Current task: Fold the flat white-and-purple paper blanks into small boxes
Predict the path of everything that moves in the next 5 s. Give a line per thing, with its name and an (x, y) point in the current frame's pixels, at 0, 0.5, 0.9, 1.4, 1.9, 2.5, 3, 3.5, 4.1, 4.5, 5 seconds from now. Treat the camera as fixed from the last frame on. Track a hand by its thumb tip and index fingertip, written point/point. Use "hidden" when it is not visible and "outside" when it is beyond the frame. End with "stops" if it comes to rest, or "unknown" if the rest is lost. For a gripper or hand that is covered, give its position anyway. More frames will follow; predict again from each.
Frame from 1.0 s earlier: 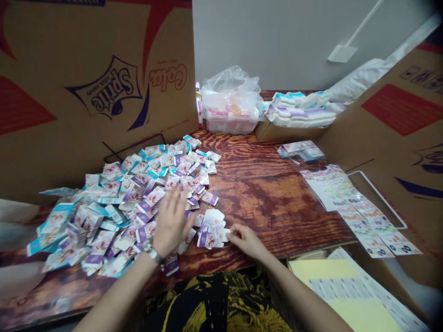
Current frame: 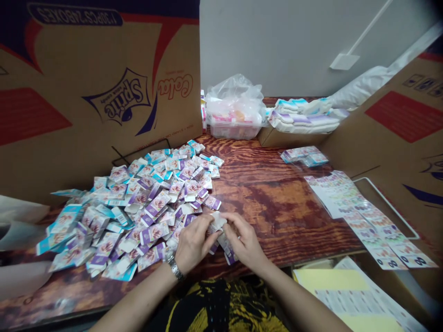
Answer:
white-and-purple paper box: hidden hidden hidden (228, 244) (216, 221) (209, 222) (209, 222) (210, 222) (212, 223) (209, 225) hidden
left hand: (215, 231)/(216, 220) (212, 229)/(209, 206) (210, 226)/(209, 203) (184, 202)/(175, 181) (219, 236)/(209, 207) (213, 233)/(206, 209) (211, 234)/(204, 211) (208, 230)/(206, 210) (211, 231)/(209, 208) (206, 229)/(206, 206) (189, 211)/(183, 188)
right hand: (224, 226)/(216, 218) (218, 222)/(212, 219) (218, 226)/(209, 211) (232, 243)/(234, 236) (223, 224)/(224, 228) (215, 230)/(213, 220) (221, 225)/(218, 219) (220, 232)/(214, 221) (218, 221)/(212, 217) (216, 229)/(207, 217) (245, 252)/(241, 240)

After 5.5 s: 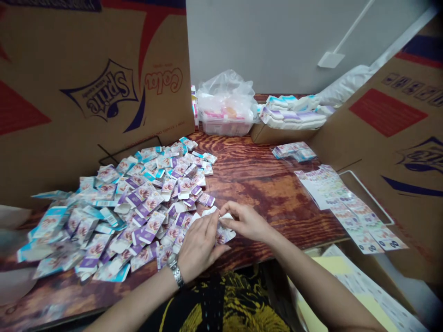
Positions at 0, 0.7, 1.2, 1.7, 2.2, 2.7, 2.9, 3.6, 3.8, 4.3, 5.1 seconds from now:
white-and-purple paper box: (223, 228) (202, 215) (201, 216) (194, 217) hidden hidden hidden hidden hidden hidden hidden
white-and-purple paper box: hidden hidden hidden hidden (190, 223) (191, 221) (190, 220) (192, 217) (193, 217) (184, 203) hidden
white-and-purple paper box: hidden hidden hidden hidden hidden hidden hidden hidden hidden (205, 233) (212, 216)
left hand: (227, 245)/(223, 212) (205, 224)/(201, 204) (204, 224)/(201, 203) (197, 216)/(194, 193) (191, 221)/(186, 200) (195, 227)/(189, 209) (197, 226)/(188, 215) (198, 224)/(190, 204) (195, 224)/(185, 198) (186, 202)/(173, 177) (216, 232)/(207, 206)
right hand: (223, 221)/(221, 217) (217, 221)/(211, 215) (213, 211)/(208, 208) (209, 218)/(200, 207) (196, 220)/(192, 207) (197, 211)/(193, 203) (199, 211)/(193, 201) (199, 210)/(195, 210) (200, 214)/(193, 213) (210, 214)/(203, 198) (219, 210)/(222, 215)

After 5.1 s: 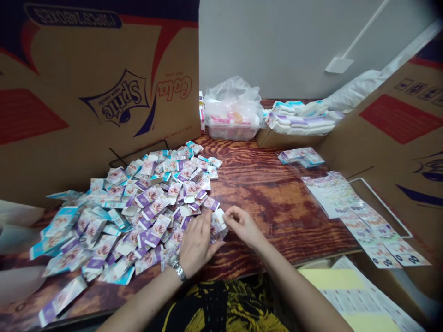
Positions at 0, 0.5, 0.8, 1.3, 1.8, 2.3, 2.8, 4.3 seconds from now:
white-and-purple paper box: (217, 222) (211, 220) (210, 219) (208, 221) (203, 222) (138, 168) (116, 174) (116, 174)
white-and-purple paper box: hidden hidden hidden hidden hidden (215, 232) (214, 224) (192, 206)
left hand: (220, 238)/(212, 211) (208, 229)/(206, 211) (207, 227)/(206, 212) (208, 230)/(206, 208) (203, 226)/(203, 204) (185, 200)/(172, 177) (216, 235)/(212, 212) (193, 211)/(184, 188)
right hand: (223, 215)/(226, 220) (221, 214)/(221, 216) (218, 227)/(211, 220) (215, 219)/(209, 216) (212, 232)/(202, 214) (226, 221)/(228, 224) (222, 217)/(225, 224) (222, 221)/(216, 206)

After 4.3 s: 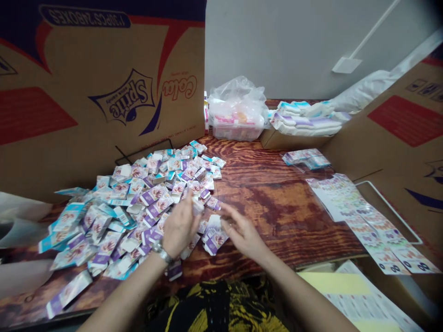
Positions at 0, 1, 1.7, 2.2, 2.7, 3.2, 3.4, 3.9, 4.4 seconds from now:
white-and-purple paper box: (215, 237) (221, 230) (213, 220) (214, 224) (211, 221) hidden hidden hidden hidden
white-and-purple paper box: hidden hidden (228, 253) (228, 253) (228, 253) (231, 249) (235, 253) (232, 236) (219, 229)
left hand: (197, 210)/(188, 187) (223, 244)/(219, 217) (211, 230)/(209, 209) (211, 232)/(211, 209) (206, 220)/(204, 196) (200, 210)/(196, 187) (207, 220)/(206, 199) (234, 252)/(229, 217) (217, 239)/(217, 220)
right hand: (226, 221)/(220, 206) (229, 222)/(233, 228) (223, 229)/(218, 221) (219, 220)/(215, 217) (221, 230)/(214, 214) (242, 257)/(237, 239) (248, 251)/(241, 245) (235, 231)/(230, 225) (224, 222)/(218, 218)

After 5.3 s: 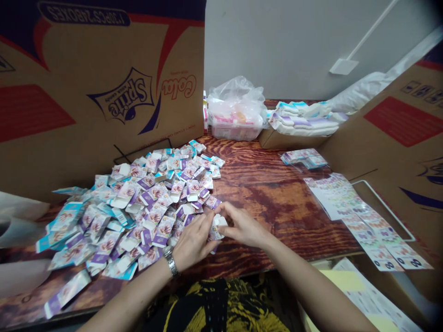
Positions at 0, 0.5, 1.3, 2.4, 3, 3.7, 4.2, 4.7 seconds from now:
white-and-purple paper box: (218, 227) (213, 218) (213, 219) hidden hidden hidden hidden hidden
white-and-purple paper box: hidden hidden hidden (214, 232) (218, 227) (219, 224) (217, 220) (218, 224)
left hand: (217, 238)/(219, 209) (211, 229)/(209, 208) (213, 229)/(211, 217) (175, 182)/(150, 156) (218, 236)/(215, 214) (220, 238)/(215, 212) (216, 233)/(213, 210) (216, 233)/(214, 214)
right hand: (222, 227)/(216, 217) (221, 217)/(220, 207) (223, 217)/(216, 210) (231, 215)/(228, 205) (226, 216)/(228, 222) (227, 214)/(228, 219) (225, 213)/(223, 217) (225, 215)/(222, 212)

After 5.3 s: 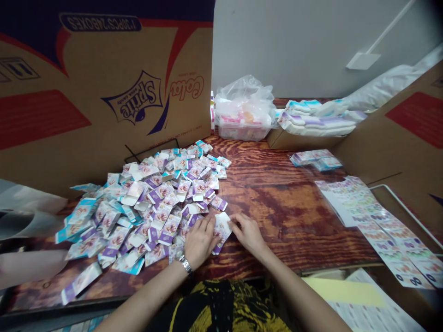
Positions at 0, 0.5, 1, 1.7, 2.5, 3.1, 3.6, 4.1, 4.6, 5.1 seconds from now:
white-and-purple paper box: hidden hidden hidden hidden hidden hidden hidden (220, 232) (224, 224) (220, 217)
left hand: (220, 235)/(217, 218) (220, 235)/(216, 218) (219, 236)/(216, 219) (218, 234)/(217, 214) (218, 231)/(217, 214) (218, 230)/(219, 214) (215, 227)/(214, 203) (207, 209)/(203, 187) (220, 232)/(221, 212) (216, 227)/(218, 210)
right hand: (231, 221)/(228, 222) (224, 231)/(220, 214) (225, 226)/(224, 217) (225, 222)/(221, 213) (228, 217)/(226, 210) (227, 215)/(222, 212) (220, 229)/(212, 212) (235, 222)/(234, 216) (230, 216)/(232, 220) (226, 228)/(220, 220)

